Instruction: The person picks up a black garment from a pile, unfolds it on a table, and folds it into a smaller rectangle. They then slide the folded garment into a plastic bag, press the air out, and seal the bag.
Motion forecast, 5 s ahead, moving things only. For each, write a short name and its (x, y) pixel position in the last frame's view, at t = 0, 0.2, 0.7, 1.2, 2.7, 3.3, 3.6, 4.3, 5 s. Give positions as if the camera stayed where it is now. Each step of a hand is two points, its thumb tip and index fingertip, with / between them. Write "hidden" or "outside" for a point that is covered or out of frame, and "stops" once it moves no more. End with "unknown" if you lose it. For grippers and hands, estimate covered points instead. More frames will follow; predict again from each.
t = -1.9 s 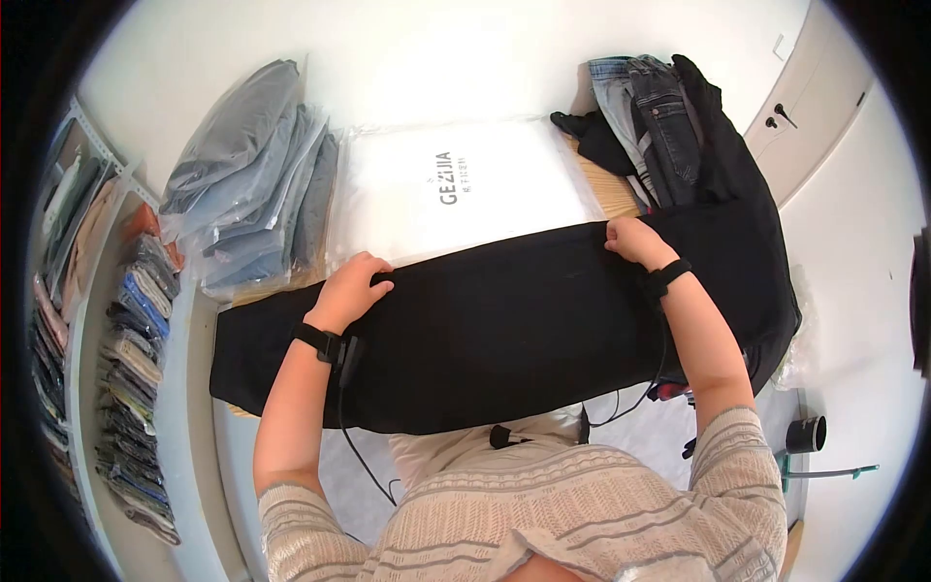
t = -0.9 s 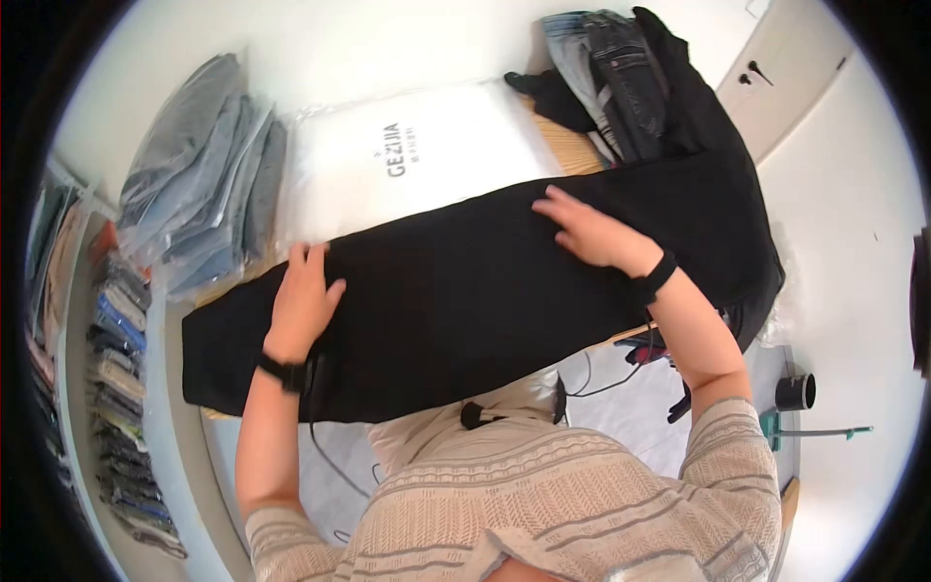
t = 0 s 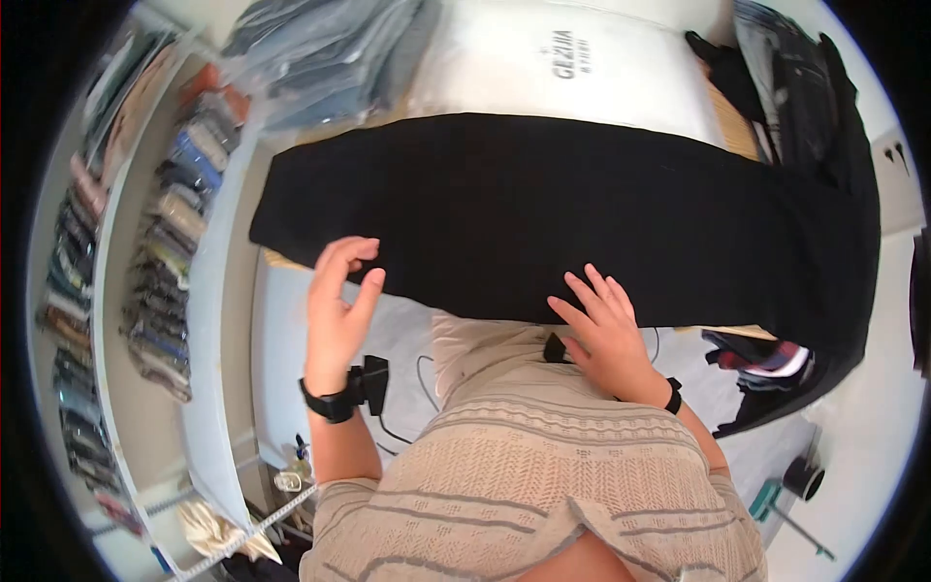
black trousers: (538, 218) (538, 218) (531, 216) (522, 225) (506, 228) (486, 226) (476, 201) (503, 190) (529, 197)
left hand: (374, 273)/(373, 245) (360, 307)/(362, 283) (467, 310)/(455, 305) (429, 314)/(435, 320) (418, 339)/(411, 308) (327, 277)/(344, 254) (320, 238)/(322, 236) (375, 218)/(379, 188) (391, 255)/(396, 245)
right hand: (571, 335)/(554, 301) (522, 303)/(500, 282) (514, 254)/(515, 249) (466, 336)/(446, 297) (584, 313)/(554, 282) (606, 316)/(574, 288) (635, 296)/(619, 271) (619, 251)/(636, 223) (602, 294)/(604, 258)

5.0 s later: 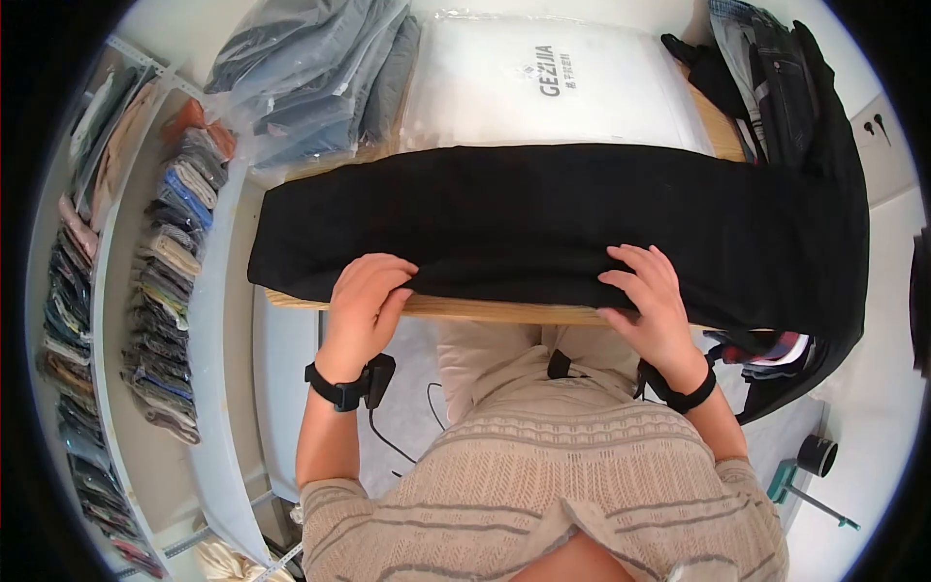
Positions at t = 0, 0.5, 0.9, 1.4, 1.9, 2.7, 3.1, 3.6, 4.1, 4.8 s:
black trousers: (531, 223) (537, 247) (536, 254) (527, 231) (516, 224) (486, 229) (496, 226) (582, 226) (631, 225) (657, 228)
left hand: (400, 291)/(404, 281) (399, 347)/(402, 339) (401, 359)/(407, 357) (393, 277)/(389, 266) (371, 266)/(360, 264) (308, 291)/(300, 282) (328, 261)/(335, 242) (481, 266)/(484, 234) (484, 269)/(481, 228) (484, 269)/(475, 231)
right hand: (608, 310)/(608, 276) (610, 345)/(610, 339) (653, 345)/(644, 314) (651, 301)/(654, 289) (640, 270)/(651, 268) (641, 268)/(656, 270) (640, 268)/(653, 267) (707, 272)/(713, 260) (683, 286)/(700, 284) (845, 281)/(848, 283)

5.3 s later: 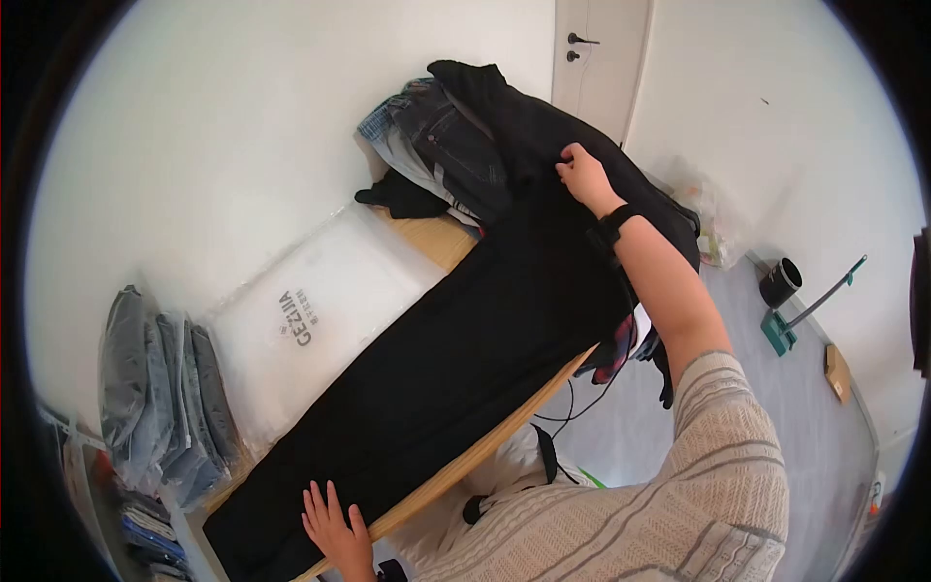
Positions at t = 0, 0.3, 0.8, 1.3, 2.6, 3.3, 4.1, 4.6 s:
black trousers: (444, 364) (453, 364) (448, 373) (407, 393) (401, 413) (405, 407) (396, 417) (405, 410)
right hand: (555, 167)/(564, 156) (637, 233)/(650, 212) (630, 254)/(636, 241) (521, 335)/(479, 294) (510, 295)/(526, 280) (506, 353)/(504, 314) (460, 367)/(449, 350) (473, 441)/(463, 395)

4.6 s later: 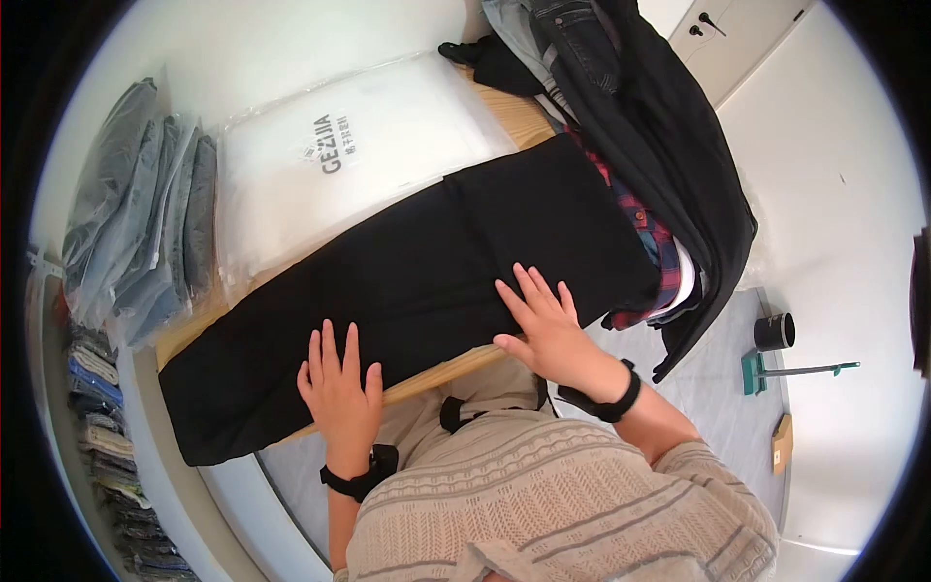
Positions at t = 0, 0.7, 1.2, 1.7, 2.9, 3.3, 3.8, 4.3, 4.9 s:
black trousers: (433, 276) (434, 278) (401, 293) (334, 335) (347, 333) (329, 346) (238, 398) (323, 347) (337, 338)
left hand: (369, 368)/(350, 329) (368, 368)/(350, 328) (368, 367)/(347, 329) (353, 379)/(341, 360) (350, 375)/(339, 348) (349, 377)/(340, 358) (330, 392)/(296, 368) (338, 383)/(324, 359) (331, 377)/(311, 347)
right hand: (500, 337)/(507, 282) (613, 245)/(633, 222) (606, 216)/(576, 219) (375, 400)/(351, 329) (475, 273)/(480, 231) (442, 284)/(418, 271) (221, 397)/(211, 369) (450, 279)/(423, 245) (330, 365)/(324, 337)

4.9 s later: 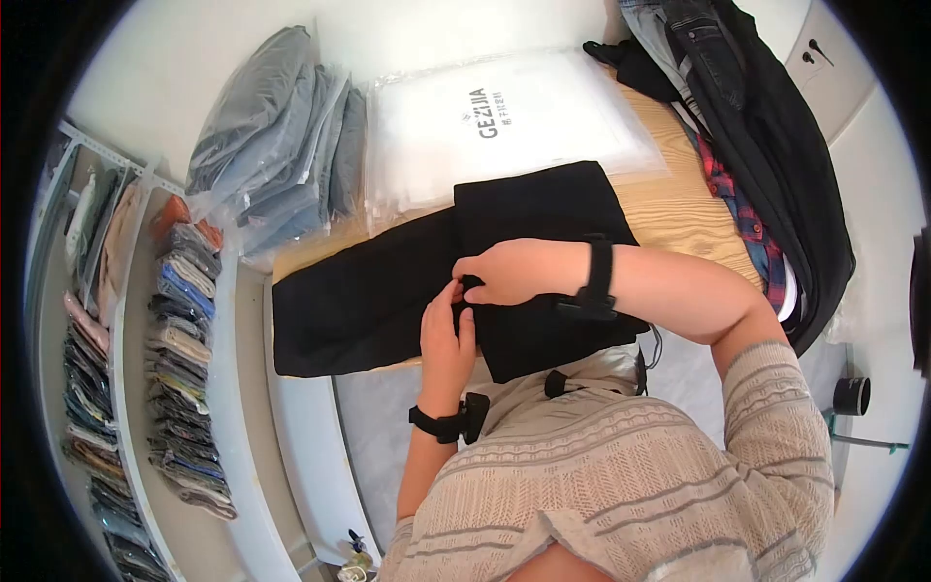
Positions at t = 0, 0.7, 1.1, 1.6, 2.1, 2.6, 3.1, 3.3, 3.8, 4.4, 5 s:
black trousers: (480, 276) (538, 260) (587, 248) (586, 248) (563, 250) (549, 254) (544, 255) (545, 255) (553, 255) stops
left hand: (464, 312)/(453, 280) (469, 312)/(450, 275) (474, 312)/(458, 275) (473, 314)/(459, 277) (472, 314)/(460, 277) (473, 316)/(460, 278) (485, 320)/(498, 289) stops
right hand: (469, 298)/(466, 274) (667, 203)/(679, 192) (749, 243)/(745, 213) (655, 233)/(670, 225) (657, 207)/(666, 207) (646, 245)/(651, 209) (631, 222)/(625, 192) (622, 248)/(616, 207) (611, 245)/(609, 205) (673, 206)/(689, 182) (729, 246)/(738, 249)

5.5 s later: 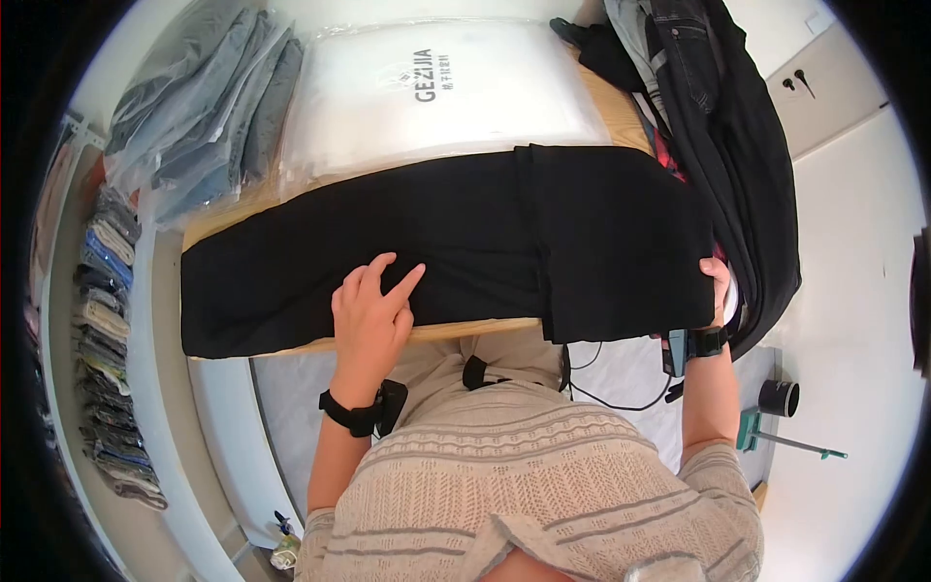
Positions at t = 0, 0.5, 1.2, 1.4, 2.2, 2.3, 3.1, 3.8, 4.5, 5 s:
black trousers: (480, 242) (380, 258) (350, 256) (356, 259) (392, 268) (395, 267) (427, 271) (442, 270) (444, 272) (435, 268)
left hand: (396, 305)/(416, 270) (393, 309)/(400, 268) (358, 311)/(354, 275) (296, 274)/(304, 252) (336, 291)/(337, 256) (337, 289)/(337, 255) (480, 216)/(505, 191) unknown
right hand: (702, 263)/(666, 237) (429, 259)/(423, 183) (425, 337)/(391, 289) (416, 344)/(376, 315) (535, 324)/(538, 301) (522, 320)/(525, 284) (535, 323)/(545, 315) (544, 358)/(557, 355) (549, 339)/(559, 289) (552, 347)/(555, 303)

